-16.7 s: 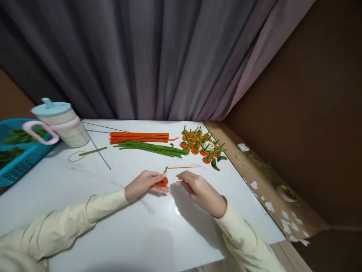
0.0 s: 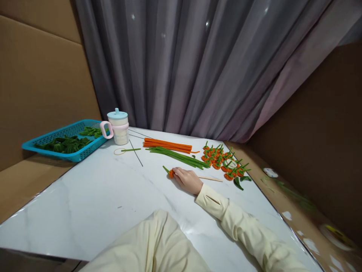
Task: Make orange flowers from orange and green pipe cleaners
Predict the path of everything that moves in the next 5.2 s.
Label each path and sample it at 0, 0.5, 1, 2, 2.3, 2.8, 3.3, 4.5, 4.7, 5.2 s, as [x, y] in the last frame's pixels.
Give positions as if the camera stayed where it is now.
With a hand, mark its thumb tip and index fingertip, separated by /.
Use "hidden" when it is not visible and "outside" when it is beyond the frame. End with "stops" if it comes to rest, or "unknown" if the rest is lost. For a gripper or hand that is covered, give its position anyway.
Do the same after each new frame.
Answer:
orange pipe cleaner flower with green stem: [171, 174] [170, 174] [172, 175] [169, 188] [169, 185] [167, 184] [168, 182] [168, 185] stops
right hand: [174, 174]/[172, 174] [174, 175]/[171, 173] [175, 175]/[176, 176] [171, 187]/[172, 188] [170, 188]/[172, 182] [171, 190]/[170, 188] [174, 187]/[170, 184] [175, 187]/[172, 187] stops

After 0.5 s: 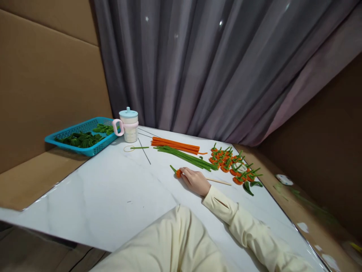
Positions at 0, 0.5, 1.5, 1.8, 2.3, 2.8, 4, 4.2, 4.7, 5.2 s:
orange pipe cleaner flower with green stem: [178, 174] [180, 175] [177, 187] [176, 184] [175, 183] [176, 181] [176, 184] [176, 184] [176, 185] [175, 190]
right hand: [182, 174]/[179, 173] [183, 175]/[184, 176] [179, 186]/[180, 187] [177, 187]/[179, 181] [179, 189]/[178, 187] [182, 187]/[178, 183] [183, 187]/[180, 186] [182, 187]/[180, 186] [181, 189]/[179, 188] [180, 190]/[176, 191]

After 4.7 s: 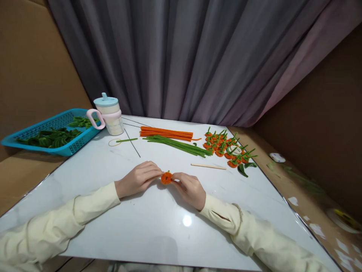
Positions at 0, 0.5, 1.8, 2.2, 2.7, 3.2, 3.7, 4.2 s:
left hand: [159, 177]/[166, 176] [158, 181]/[165, 184] [162, 186]/[171, 175] [160, 182]/[169, 170] [161, 182]/[169, 170] [162, 184]/[171, 172] stops
right hand: [173, 181]/[170, 180] [172, 183]/[168, 184] [171, 184]/[167, 182] [172, 183]/[169, 182] [173, 180]/[168, 181] [173, 180]/[168, 183] [172, 183]/[167, 187] [171, 181]/[168, 183]

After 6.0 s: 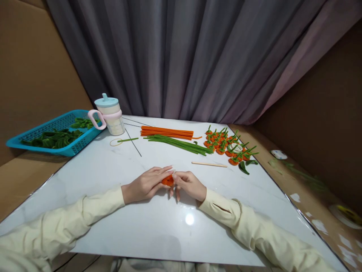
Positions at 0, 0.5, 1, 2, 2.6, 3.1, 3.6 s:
orange pipe cleaner flower with green stem: [168, 181] [169, 180] [168, 175] [169, 173] [168, 174] [169, 176] [169, 178]
left hand: [164, 183]/[174, 171] [167, 186]/[175, 169] [165, 178]/[174, 166] [168, 175]/[171, 168] [167, 173]/[166, 170] [168, 174]/[169, 173] [170, 176]/[169, 174]
right hand: [173, 176]/[168, 185] [168, 177]/[173, 191] [173, 170]/[169, 185] [176, 172]/[173, 169] [171, 175]/[170, 171] stops

